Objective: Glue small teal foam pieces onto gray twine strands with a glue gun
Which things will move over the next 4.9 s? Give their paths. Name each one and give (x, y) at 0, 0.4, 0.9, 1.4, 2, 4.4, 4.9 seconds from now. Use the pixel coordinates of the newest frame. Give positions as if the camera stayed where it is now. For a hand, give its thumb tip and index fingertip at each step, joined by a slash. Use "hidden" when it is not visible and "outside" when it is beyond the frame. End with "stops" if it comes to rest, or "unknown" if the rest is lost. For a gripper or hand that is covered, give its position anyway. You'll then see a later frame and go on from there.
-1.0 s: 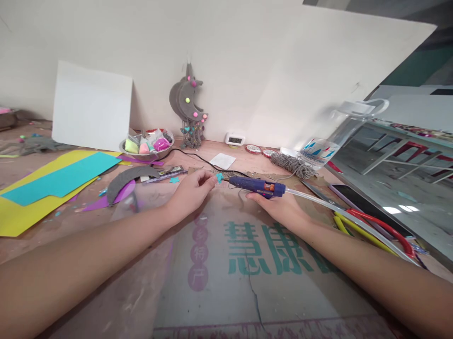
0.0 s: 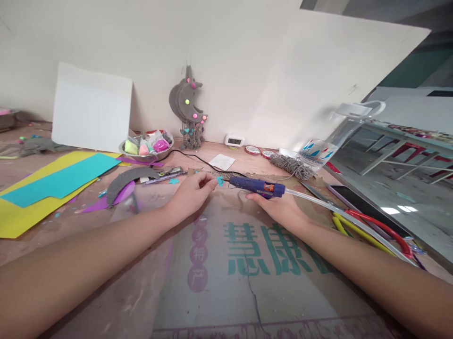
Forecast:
blue glue gun: (259, 186) (259, 188) (258, 188) (257, 189) (257, 189) (245, 154) (245, 154)
gray twine bundle: (292, 166) (292, 166) (292, 166) (292, 166) (292, 166) (290, 156) (291, 164)
right hand: (248, 193)/(251, 194) (248, 193)/(250, 191) (248, 195)/(251, 197) (247, 195)/(248, 196) (246, 196)/(248, 196) (290, 156)/(294, 154) (254, 202)/(245, 194)

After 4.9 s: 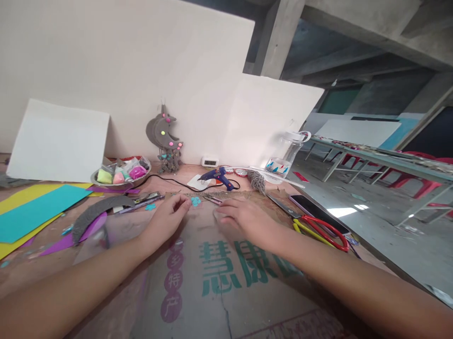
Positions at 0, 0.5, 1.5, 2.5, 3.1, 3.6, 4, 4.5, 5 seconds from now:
short gray twine strand: (214, 218) (207, 227) (207, 215) (217, 220) (217, 220) (217, 220) (217, 220) (205, 225) (207, 217)
right hand: (224, 219)/(217, 213) (213, 218)/(210, 221) (209, 215)/(206, 212) (250, 175)/(249, 175) (251, 189)/(250, 186) (257, 181)/(258, 178) (238, 208)/(234, 196) (212, 219)/(209, 223) (213, 216)/(204, 208)

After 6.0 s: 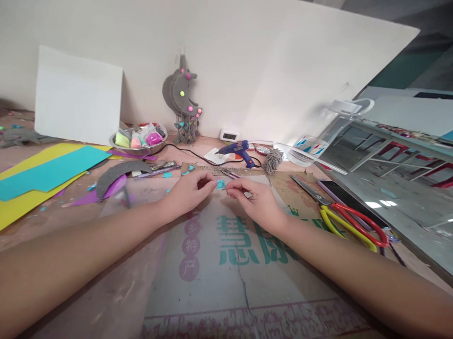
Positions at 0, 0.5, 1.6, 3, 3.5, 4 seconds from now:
left hand: (216, 182)/(213, 189) (218, 183)/(216, 188) (220, 186)/(220, 190) (220, 186)/(220, 191) (217, 191)/(212, 198) (217, 190)/(212, 195)
right hand: (231, 190)/(226, 191) (229, 188)/(229, 187) (225, 188)/(225, 190) (226, 186)/(224, 187) (247, 166)/(245, 168) (242, 167)/(237, 164)

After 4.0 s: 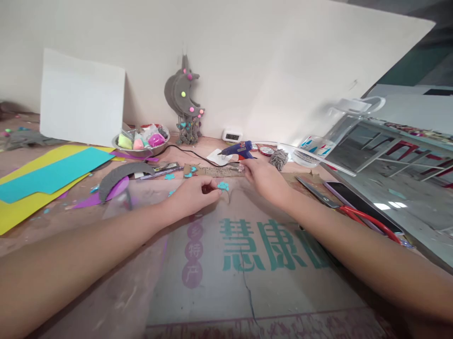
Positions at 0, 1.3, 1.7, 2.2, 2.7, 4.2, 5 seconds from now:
pink craft knife: (237, 168) (239, 188) (245, 181) (242, 187) (240, 190) (234, 180) (234, 180)
right hand: (247, 169)/(241, 166) (248, 194)/(241, 186) (253, 182)/(248, 180) (233, 190)/(233, 196) (231, 192)/(232, 197) (235, 191)/(230, 188) (231, 191)/(226, 191)

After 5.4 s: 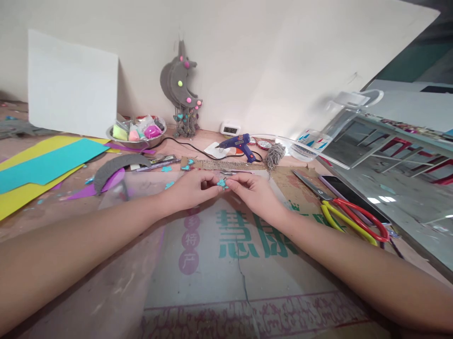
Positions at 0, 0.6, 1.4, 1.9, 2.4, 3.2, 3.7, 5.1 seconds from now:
left hand: (221, 189)/(216, 195) (219, 185)/(222, 188) (225, 183)/(215, 195) (222, 184)/(213, 197) (220, 174)/(221, 187) (208, 161)/(213, 161) (223, 185)/(223, 192) (222, 180)/(218, 190)
right hand: (228, 180)/(226, 189) (226, 186)/(227, 194) (231, 180)/(234, 189) (229, 182)/(228, 187) (232, 180)/(231, 186) (235, 178)/(234, 186) (232, 180)/(233, 187) (247, 167)/(241, 166)

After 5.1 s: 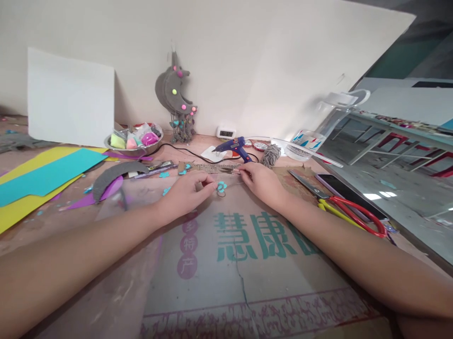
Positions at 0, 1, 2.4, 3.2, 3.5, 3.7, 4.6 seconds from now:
small teal foam flower: (222, 187) (217, 180) (215, 178) (219, 180) (223, 184) (223, 183) (222, 191)
pink craft knife: (232, 170) (230, 180) (235, 172) (223, 171) stops
left hand: (218, 184)/(214, 193) (214, 177)/(209, 187) (212, 175)/(209, 185) (215, 178)/(212, 187) (218, 182)/(215, 192) (218, 186)/(217, 191) (219, 188)/(217, 193)
right hand: (243, 170)/(237, 169) (232, 187)/(231, 178) (241, 177)/(235, 167) (225, 185)/(220, 176) (221, 187)/(222, 194) (223, 187)/(223, 194) (225, 186)/(226, 195)

